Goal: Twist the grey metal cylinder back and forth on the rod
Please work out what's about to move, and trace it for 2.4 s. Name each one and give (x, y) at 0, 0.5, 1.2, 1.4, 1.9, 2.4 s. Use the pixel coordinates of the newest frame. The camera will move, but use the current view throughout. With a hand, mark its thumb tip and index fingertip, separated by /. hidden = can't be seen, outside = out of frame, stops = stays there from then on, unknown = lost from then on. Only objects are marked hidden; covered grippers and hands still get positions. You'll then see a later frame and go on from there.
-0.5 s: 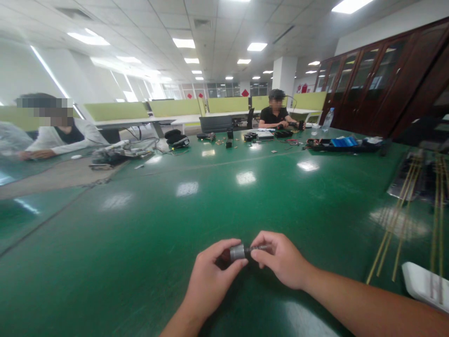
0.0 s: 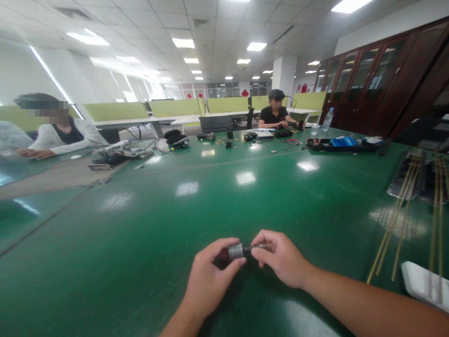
grey metal cylinder with rod: (237, 251) (235, 249) (233, 248) (233, 247) (231, 244) (229, 242)
left hand: (241, 258)/(239, 244) (240, 256)/(237, 242) (238, 255)/(235, 241) (238, 255)/(234, 241) (236, 252)/(233, 237) (233, 248)/(231, 234)
right hand: (252, 253)/(253, 251) (252, 249)/(254, 249) (253, 245)/(256, 249) (254, 245)/(256, 249) (254, 242)/(257, 247) (255, 240)/(259, 246)

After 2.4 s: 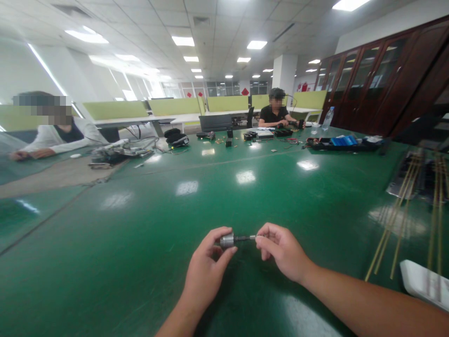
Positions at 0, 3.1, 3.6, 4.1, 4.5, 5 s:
grey metal cylinder with rod: hidden hidden hidden (176, 283) (232, 253) (235, 258)
right hand: (255, 238)/(259, 245) (252, 254)/(240, 258) (251, 257)/(240, 259) (254, 254)/(248, 245) (259, 255)/(249, 235) (255, 265)/(246, 250)

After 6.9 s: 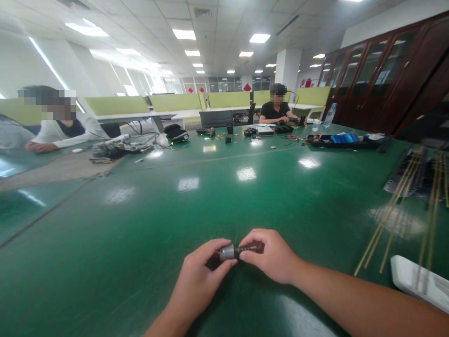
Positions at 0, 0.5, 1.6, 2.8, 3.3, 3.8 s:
grey metal cylinder with rod: (229, 252) (227, 252) (225, 250) (220, 246) stops
left hand: (231, 259)/(231, 246) (230, 259)/(230, 245) (228, 256)/(226, 243) (224, 253)/(222, 239) stops
right hand: (241, 256)/(239, 252) (242, 256)/(240, 252) (242, 251)/(242, 249) (243, 247)/(243, 245) stops

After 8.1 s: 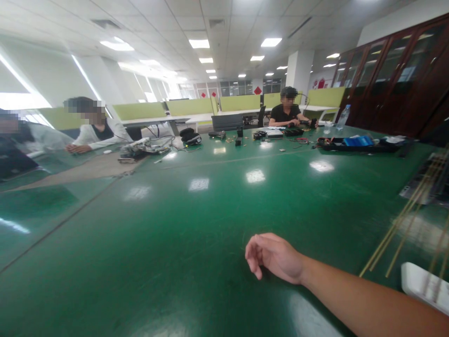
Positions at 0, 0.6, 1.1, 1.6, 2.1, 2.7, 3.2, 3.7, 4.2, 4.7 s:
grey metal cylinder with rod: hidden hidden (220, 236) (237, 245) (239, 247) stops
right hand: (254, 235)/(248, 259) (252, 240)/(247, 261) (250, 256)/(246, 239) (253, 252)/(246, 239) (248, 253)/(245, 247) (250, 255)/(249, 250) stops

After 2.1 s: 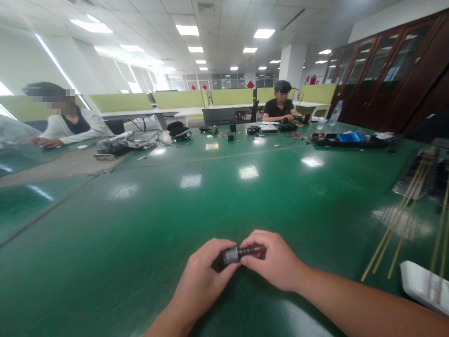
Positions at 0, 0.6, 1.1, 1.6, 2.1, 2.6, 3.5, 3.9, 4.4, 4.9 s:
right hand: (243, 261)/(239, 254) (245, 263)/(245, 258) (244, 262)/(246, 259) (245, 262)/(247, 259) (245, 262)/(246, 258) (245, 263)/(246, 258) (245, 261)/(247, 257) stops

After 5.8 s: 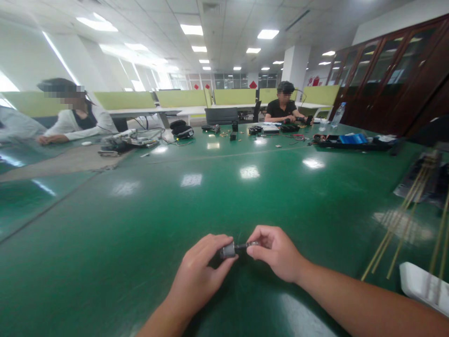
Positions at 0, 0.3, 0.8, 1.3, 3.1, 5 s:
right hand: (247, 251)/(250, 249) (247, 250)/(250, 248) (248, 249)/(252, 248) (248, 247)/(251, 246) (247, 242)/(244, 245) (250, 236)/(240, 249)

